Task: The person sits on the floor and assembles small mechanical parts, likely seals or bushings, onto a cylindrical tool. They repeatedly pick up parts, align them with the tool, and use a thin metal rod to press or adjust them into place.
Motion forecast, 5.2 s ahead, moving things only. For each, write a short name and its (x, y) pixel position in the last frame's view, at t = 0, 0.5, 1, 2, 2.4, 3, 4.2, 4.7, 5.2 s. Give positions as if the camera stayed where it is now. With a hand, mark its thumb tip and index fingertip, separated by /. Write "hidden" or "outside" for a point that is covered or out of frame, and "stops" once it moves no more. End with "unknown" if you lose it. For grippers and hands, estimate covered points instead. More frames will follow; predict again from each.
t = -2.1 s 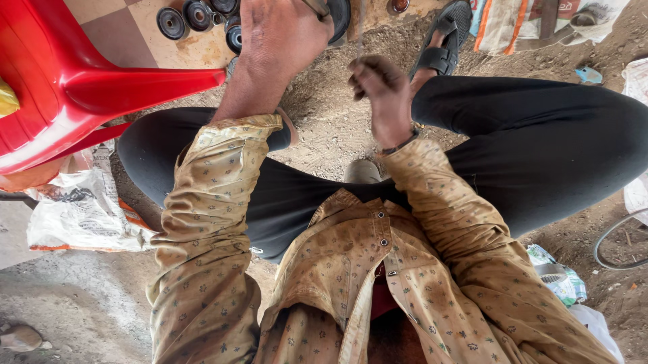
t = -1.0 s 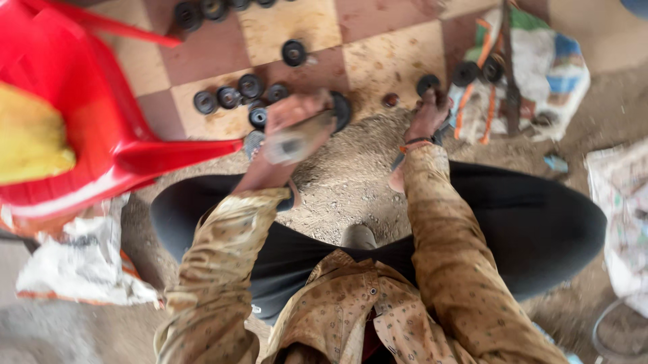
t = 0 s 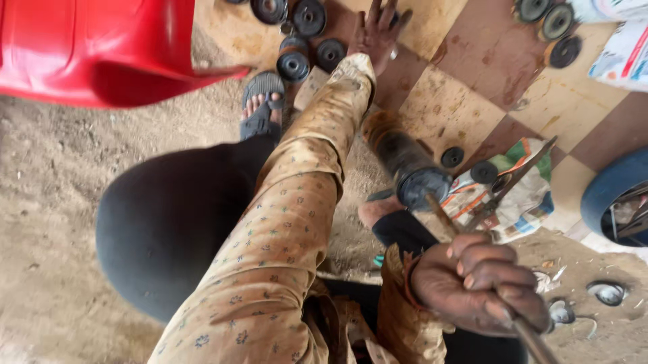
long metal pump shaft with stacked cylindrical stages: (451, 227) (474, 253) (475, 258) (477, 267) (457, 287) (452, 282) (454, 273) (455, 274) (451, 259)
black cup-shaped pump bowl: (526, 12) outside outside hidden outside hidden outside outside outside
left hand: (400, 24)/outside outside unknown
right hand: (511, 307)/(511, 291) (490, 269)/(491, 251) (483, 195)/(493, 182) (483, 270)/(480, 253) (478, 307)/(472, 285) (472, 309)/(471, 290) (455, 272)/(444, 251) (452, 266)/(448, 257) (445, 245)/(446, 246)

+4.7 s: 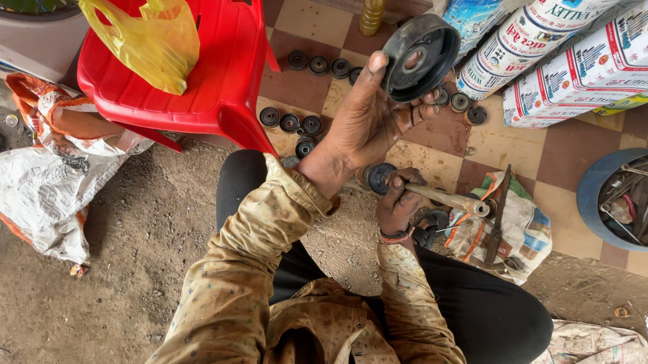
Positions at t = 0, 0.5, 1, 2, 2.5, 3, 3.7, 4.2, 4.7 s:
long metal pump shaft with stacked cylindrical stages: (407, 186) (406, 185) (406, 184) (393, 190) (388, 193) (404, 155) (432, 161) (434, 161) (428, 163)
black cup-shaped pump bowl: (419, 59) (428, 91) (426, 102) (445, 220) (439, 197) (412, 163) hidden hidden hidden
left hand: (375, 62)/(421, 65) (426, 127)/(395, 54) (413, 121)/(408, 107) (409, 273)/(454, 177) (421, 240)/(465, 151) (414, 185)/(428, 144) (432, 161)/(441, 144) (442, 161)/(448, 145) (431, 166)/(440, 142)
right hand: (399, 175)/(400, 179) (396, 174)/(398, 176) (396, 173)/(396, 175) (377, 188)/(381, 178) (362, 181)/(368, 165) (370, 176)/(381, 157) (377, 192)/(411, 165) (374, 185)/(413, 160) (374, 169)/(387, 151)

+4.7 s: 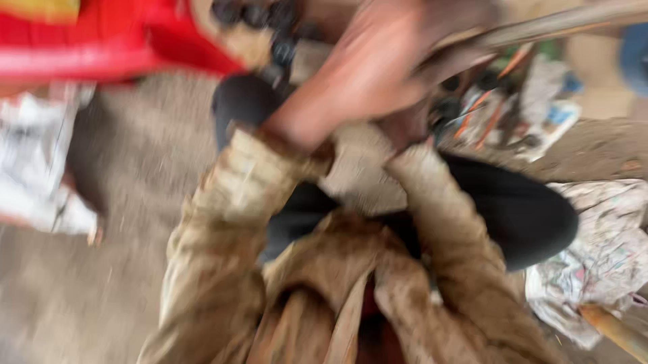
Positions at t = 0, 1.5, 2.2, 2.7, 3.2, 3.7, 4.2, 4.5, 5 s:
long metal pump shaft with stacked cylindrical stages: (456, 53) (379, 62) (463, 58) (462, 48) (459, 56) (463, 58) (478, 55) (473, 53) (468, 57)
black cup-shaped pump bowl: hidden (385, 46) (489, 32) (478, 54) (475, 59) (480, 53) (506, 34) (502, 32) (497, 37)
left hand: (467, 65)/(487, 23) (335, 107)/(335, 110) (450, 73)/(466, 47) (453, 65)/(468, 35) (447, 72)/(468, 40) (449, 67)/(466, 40) (464, 72)/(476, 43) (455, 70)/(470, 43) (458, 72)/(474, 40)
right hand: (376, 68)/(391, 39) outside outside outside outside outside outside outside outside

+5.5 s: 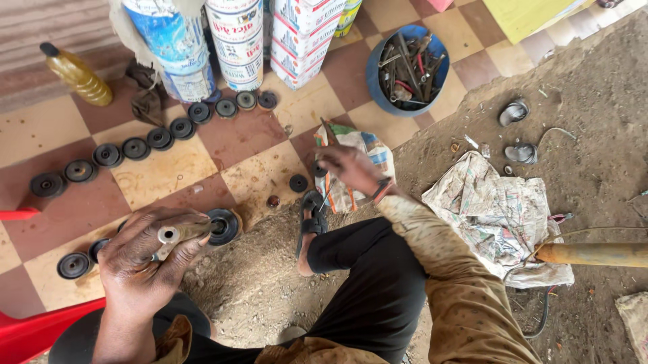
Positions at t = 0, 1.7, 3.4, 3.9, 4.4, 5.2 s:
long metal pump shaft with stacked cylindrical stages: (202, 230) (192, 222) (229, 211) (217, 222) stops
black cup-shaped pump bowl: (220, 226) (192, 236) (212, 217) (210, 222) (211, 224) (214, 227)
black cup-shaped pump bowl: (47, 185) hidden hidden hidden hidden (176, 188)
black impeller disc with metal hub: (46, 185) hidden hidden hidden hidden (168, 186)
left hand: (205, 237)/(198, 221) (197, 193)/(194, 190) unknown
right hand: (323, 167)/(319, 152) (234, 231)/(224, 198) (203, 234)/(203, 184) (200, 235)/(199, 199) (197, 236)/(208, 208) (201, 240)/(211, 211)

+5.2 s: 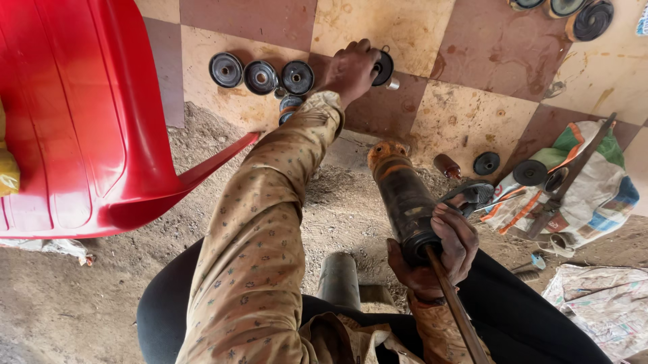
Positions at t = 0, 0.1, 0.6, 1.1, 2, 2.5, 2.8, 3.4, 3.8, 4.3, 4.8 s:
long metal pump shaft with stacked cylindrical stages: (431, 253) (430, 252) (432, 256) (435, 247) (462, 225) (458, 217) (455, 209) (422, 225) (448, 214) (436, 213) (437, 204)
black cup-shaped pump bowl: (425, 246) (424, 245) (426, 247) (427, 239) (423, 224) (422, 218) (422, 215) (415, 226) (416, 223) (417, 219) (417, 212)
black impeller disc with metal hub: (379, 67) (379, 67) (386, 57) outside hidden hidden hidden hidden hidden hidden hidden
left hand: (379, 69)/(379, 52) (379, 69)/(380, 53) (393, 58)/(391, 37) outside unknown
right hand: (393, 236)/(439, 222) (393, 238)/(438, 223) (395, 237)/(440, 224) (397, 229)/(437, 216) (391, 220)/(445, 203) (390, 218)/(439, 198) (387, 217)/(453, 188) (373, 220)/(465, 184) (375, 226)/(470, 187) (374, 218)/(452, 195) (377, 216)/(439, 191)

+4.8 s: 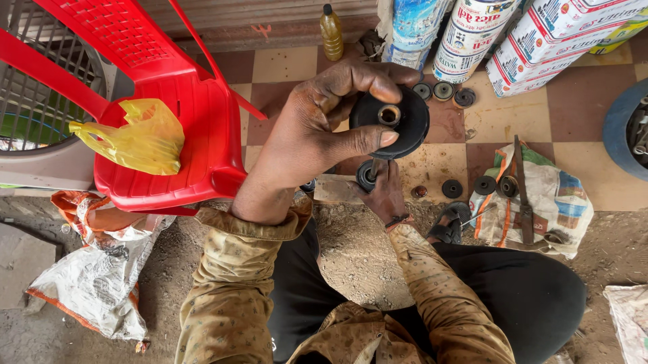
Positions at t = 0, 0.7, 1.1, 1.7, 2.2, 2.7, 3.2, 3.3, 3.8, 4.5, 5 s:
long metal pump shaft with stacked cylindrical stages: (378, 167) (382, 150) (385, 149) (375, 163) (355, 171) (349, 190) (346, 182) (352, 179) (368, 179) stops
black impeller disc with metal hub: (390, 120) (376, 173) (373, 177) (372, 180) stops
thin metal rod: (473, 217) (473, 217) (473, 217) (473, 217) (473, 217) hidden hidden hidden (386, 202) stops
left hand: (391, 138)/(398, 95) (388, 174)/(385, 125) (387, 165)/(380, 146) (373, 177)/(366, 170) (375, 187)/(366, 175) (372, 182)/(371, 174) (369, 187)/(364, 180) (369, 185)/(365, 179) (367, 182)/(363, 177) stops
right hand: (348, 182)/(376, 159) (349, 186)/(365, 161) (349, 187)/(377, 155) (367, 211)/(408, 169) (451, 201)/(470, 206) (463, 208)/(462, 219) (436, 191)/(434, 192) (410, 198)/(409, 200) (382, 231)/(381, 232) (379, 227)/(378, 229) (377, 227)/(377, 229)

